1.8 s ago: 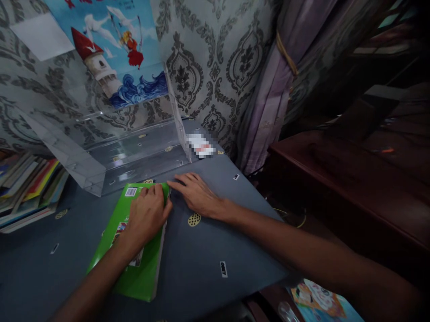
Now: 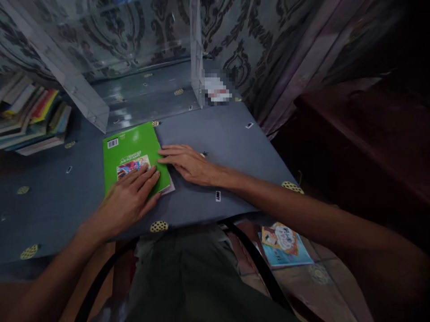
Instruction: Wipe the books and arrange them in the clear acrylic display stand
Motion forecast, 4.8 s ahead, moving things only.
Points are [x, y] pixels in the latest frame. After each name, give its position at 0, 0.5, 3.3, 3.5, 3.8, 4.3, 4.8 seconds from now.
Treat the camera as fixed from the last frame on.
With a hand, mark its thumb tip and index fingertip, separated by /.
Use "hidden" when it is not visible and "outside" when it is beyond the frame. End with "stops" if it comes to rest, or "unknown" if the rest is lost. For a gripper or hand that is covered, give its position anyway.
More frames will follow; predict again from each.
left hand: [160, 193]/[163, 176] [157, 196]/[160, 175] [140, 143]/[148, 131] [128, 154]/[132, 140] [117, 169]/[123, 154] [119, 190]/[135, 183] [118, 189]/[143, 181]
right hand: [171, 162]/[156, 162] [162, 194]/[151, 158] unknown

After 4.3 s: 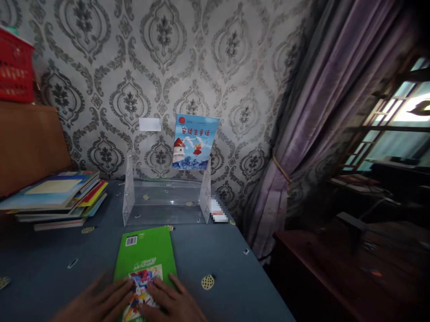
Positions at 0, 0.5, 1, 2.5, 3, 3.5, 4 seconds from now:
green Journey to the West book: [145, 276] [145, 276] [149, 278] [162, 230] [175, 225] [180, 229] [179, 228]
left hand: [108, 309]/[136, 300] [118, 307]/[152, 301] [111, 310]/[150, 290] [139, 207]/[143, 217] [161, 211]/[162, 216] [169, 232]/[169, 229] [168, 235]/[170, 231]
right hand: outside/[138, 306] [144, 321]/[140, 304] outside/[148, 295] [171, 238]/[169, 231] [190, 229]/[186, 228] [183, 236]/[183, 232] [184, 235]/[183, 232]

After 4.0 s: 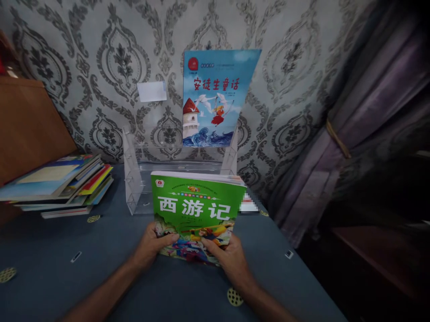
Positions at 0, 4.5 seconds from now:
green Journey to the West book: [193, 222] [204, 173]
left hand: [179, 235]/[182, 227] [176, 179]/[171, 177]
right hand: [200, 237]/[199, 228] [261, 144]/[256, 140]

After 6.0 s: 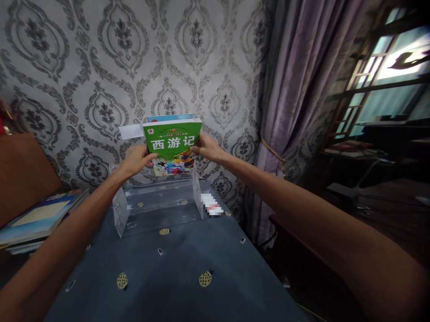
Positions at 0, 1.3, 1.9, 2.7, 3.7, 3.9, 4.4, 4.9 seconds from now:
green Journey to the West book: [173, 150] [175, 160] stops
left hand: [158, 155]/[155, 155] [163, 164]/[157, 164] [162, 168]/[154, 167] [161, 170]/[155, 173] stops
right hand: [190, 150]/[187, 139] [191, 156]/[191, 152] [193, 162]/[194, 160] [195, 167]/[197, 165] [196, 169]/[197, 164] [195, 169]/[197, 164] [196, 170]/[197, 165] [197, 172]/[199, 168]

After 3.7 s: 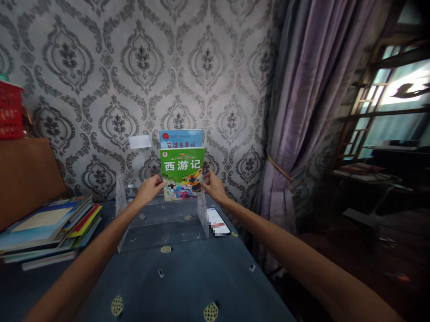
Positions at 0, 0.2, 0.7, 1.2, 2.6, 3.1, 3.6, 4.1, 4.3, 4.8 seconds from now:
small blue book with carp cover: [39, 224] [39, 224] [39, 224] [39, 224] [28, 234] [45, 255] outside [114, 305] [94, 296] [134, 318]
left hand: [166, 182]/[160, 186] [166, 183]/[160, 186] [166, 184]/[161, 187] [166, 185]/[161, 187] [36, 245]/[48, 239] [71, 259]/[69, 262] outside outside [77, 267]/[69, 276] [116, 272]/[118, 266]
right hand: [202, 183]/[203, 178] [201, 184]/[203, 179] [202, 184]/[203, 180] [203, 187]/[205, 183] [150, 287]/[144, 296] [111, 255]/[103, 262] [117, 263]/[107, 274] [149, 262]/[147, 262] [165, 269]/[162, 271] [180, 280]/[192, 297]

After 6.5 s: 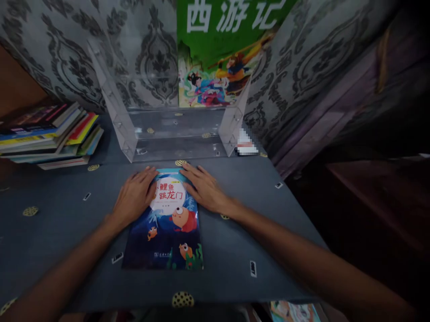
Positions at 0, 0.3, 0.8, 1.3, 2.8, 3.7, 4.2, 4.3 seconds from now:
small blue book with carp cover: [167, 217] [167, 217] [167, 217] [166, 219] [151, 218] [155, 221] [160, 201] [161, 198]
left hand: [155, 183]/[159, 173] [163, 191]/[170, 182] [186, 270]/[203, 259] [185, 269]/[199, 250] [198, 204]/[184, 199] [153, 274]/[172, 226] [165, 246]/[174, 213] [168, 243]/[176, 212]
right hand: [183, 185]/[176, 173] [185, 183]/[176, 174] [184, 182]/[176, 173] [185, 182]/[179, 173] [208, 161]/[199, 163] [193, 187]/[192, 192] [185, 174]/[181, 173] [185, 172]/[179, 170]

